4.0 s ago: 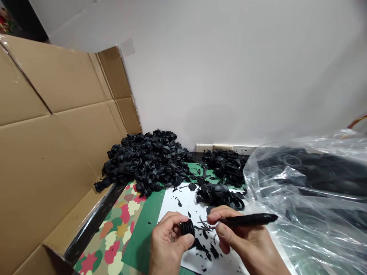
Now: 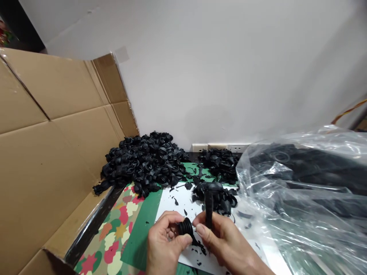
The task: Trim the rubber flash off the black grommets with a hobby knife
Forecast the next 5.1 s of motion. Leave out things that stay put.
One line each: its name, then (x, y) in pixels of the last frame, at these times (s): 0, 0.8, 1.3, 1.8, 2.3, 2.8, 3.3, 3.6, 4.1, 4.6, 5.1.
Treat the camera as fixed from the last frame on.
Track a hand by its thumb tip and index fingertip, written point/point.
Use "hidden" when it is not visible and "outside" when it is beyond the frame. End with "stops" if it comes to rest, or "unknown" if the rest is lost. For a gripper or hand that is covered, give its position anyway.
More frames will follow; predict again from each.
hobby knife with black handle: (209, 212) (208, 214) (209, 214) (208, 220) (209, 223) (211, 218) (209, 218) (207, 218) (227, 217) (222, 222) (221, 220)
left hand: (189, 236)/(184, 222) (188, 237)/(185, 218) (189, 234)/(181, 212) (190, 237)/(184, 217) (194, 239)/(187, 216) (197, 240)/(190, 219) (189, 233)/(189, 220) (185, 230)/(185, 222) (184, 229)/(184, 223) (184, 231)/(187, 225) (186, 232)/(189, 227)
right hand: (194, 221)/(195, 228) (193, 222)/(197, 232) (192, 222)/(194, 229) (191, 228)/(189, 227) (189, 228)/(192, 237) (193, 221)/(199, 237) (191, 221)/(196, 235) (189, 220)/(194, 235) (203, 213)/(196, 210) (199, 224)/(196, 223) (197, 222)/(196, 227)

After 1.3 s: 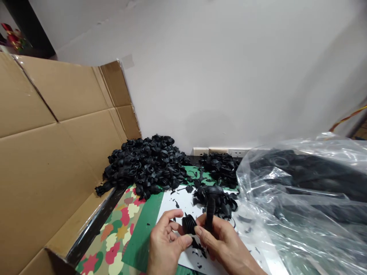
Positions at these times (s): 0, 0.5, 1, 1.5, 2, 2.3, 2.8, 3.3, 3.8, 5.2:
hobby knife with black handle: (210, 216) (209, 223) (210, 225) (212, 220) (210, 220) (208, 220) (228, 219) (223, 224) (221, 222) (213, 218)
black ribbed rubber grommet: (189, 225) (184, 229) (188, 228) (192, 230) (188, 229) (185, 229) (182, 230) (183, 231) (185, 232) (189, 228)
left hand: (190, 236)/(183, 214) (191, 239)/(185, 219) (195, 240)/(188, 218) (198, 242)/(192, 221) (191, 235)/(190, 222) (187, 232)/(186, 224) (185, 231)/(186, 225) (185, 233)/(188, 227) (187, 234)/(191, 229) (192, 234)/(188, 220)
right hand: (193, 224)/(195, 231) (192, 229)/(190, 229) (191, 229)/(193, 239) (194, 223)/(200, 240) (192, 222)/(197, 237) (191, 222)/(195, 238) (204, 214)/(198, 213) (200, 226)/(197, 225) (198, 224)/(197, 229) (196, 225)/(202, 237)

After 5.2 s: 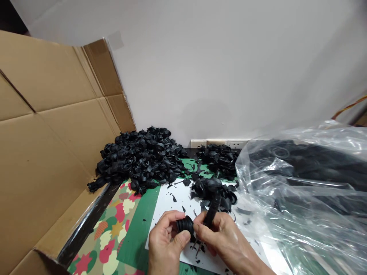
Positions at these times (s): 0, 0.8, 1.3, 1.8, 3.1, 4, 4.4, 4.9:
hobby knife with black handle: (211, 214) (224, 219) (222, 226) (240, 203) (236, 203) (223, 222) (221, 231) (237, 214)
black ribbed rubber grommet: (185, 225) (183, 229) (184, 231) (185, 232) (186, 233) (185, 232) (185, 233) (188, 237)
left hand: (189, 231)/(184, 216) (186, 235)/(184, 225) (189, 234)/(185, 226) (187, 237)/(185, 226) (189, 240)/(188, 228) (189, 238)/(186, 230) (192, 237)/(187, 229) (191, 244)/(191, 235)
right hand: (193, 222)/(199, 234) (196, 221)/(197, 222) (192, 230)/(192, 233) (211, 201)/(209, 205) (210, 202)/(209, 205) (196, 228)/(196, 227) (194, 233)/(194, 236) (212, 207)/(210, 208)

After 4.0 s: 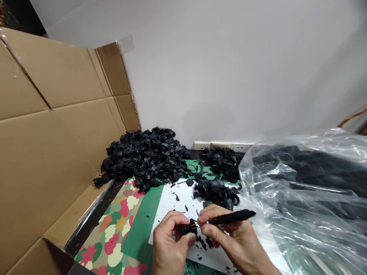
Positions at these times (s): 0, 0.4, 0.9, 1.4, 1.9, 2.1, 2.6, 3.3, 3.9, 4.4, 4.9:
hobby knife with black handle: (227, 218) (225, 227) (240, 212) (233, 209) (213, 218) (200, 232) (189, 257) (233, 205) (232, 208) (223, 215) (224, 233)
left hand: (192, 234)/(190, 226) (195, 233)/(190, 225) (194, 240)/(194, 231) (192, 235)/(191, 226) (190, 232)/(191, 227) (193, 232)/(192, 229) (192, 232)/(196, 234) (192, 233)/(190, 222) (192, 235)/(190, 223) (194, 236)/(191, 225) (199, 239)/(191, 226)
right hand: (201, 223)/(200, 223) (198, 228)/(198, 231) (216, 205)/(214, 206) (209, 213)/(207, 215) (199, 221)/(196, 226) (202, 230)/(194, 236) (204, 236)/(195, 246) (211, 204)/(217, 219) (217, 205)/(204, 210) (204, 218)/(199, 218) (201, 236)/(196, 236)

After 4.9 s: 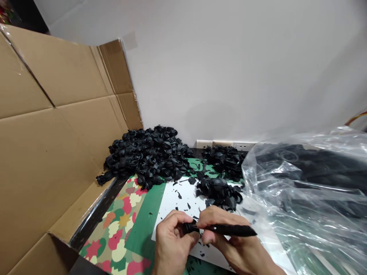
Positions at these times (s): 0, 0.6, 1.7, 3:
hobby knife with black handle: (227, 230) (240, 195) (209, 213) (205, 213)
black ribbed rubber grommet: (190, 228) (190, 227) (194, 222) (190, 220)
left hand: (201, 235)/(194, 223) (194, 234)/(194, 224) (198, 231)/(191, 215) (190, 223)/(187, 207)
right hand: (204, 232)/(199, 232) (220, 192)/(217, 202) (197, 219)/(206, 233) (194, 222)/(201, 233)

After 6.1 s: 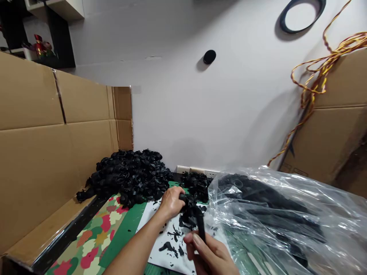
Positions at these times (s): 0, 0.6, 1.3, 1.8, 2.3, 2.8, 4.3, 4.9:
hobby knife with black handle: (201, 228) (195, 200) (196, 203) (197, 205) (191, 209) (190, 205) (195, 212) (175, 225)
black grommet with ragged rubber flash: (190, 210) (167, 202) (175, 213) (180, 214) (182, 222) (180, 222) (177, 221) (178, 217)
left hand: (188, 191)/(187, 185) (166, 183)/(168, 184) (178, 201)/(178, 194) (182, 217)/(183, 198) (181, 215)/(181, 207) (178, 212)/(177, 203) (173, 204)/(174, 209) (184, 201)/(175, 214)
right hand: (193, 229)/(188, 242) (184, 198)/(182, 203) (183, 201)/(183, 206) (184, 204)/(183, 205) (187, 209)/(186, 218) (189, 209)/(189, 215) (184, 210)/(181, 210) (183, 219)/(179, 223)

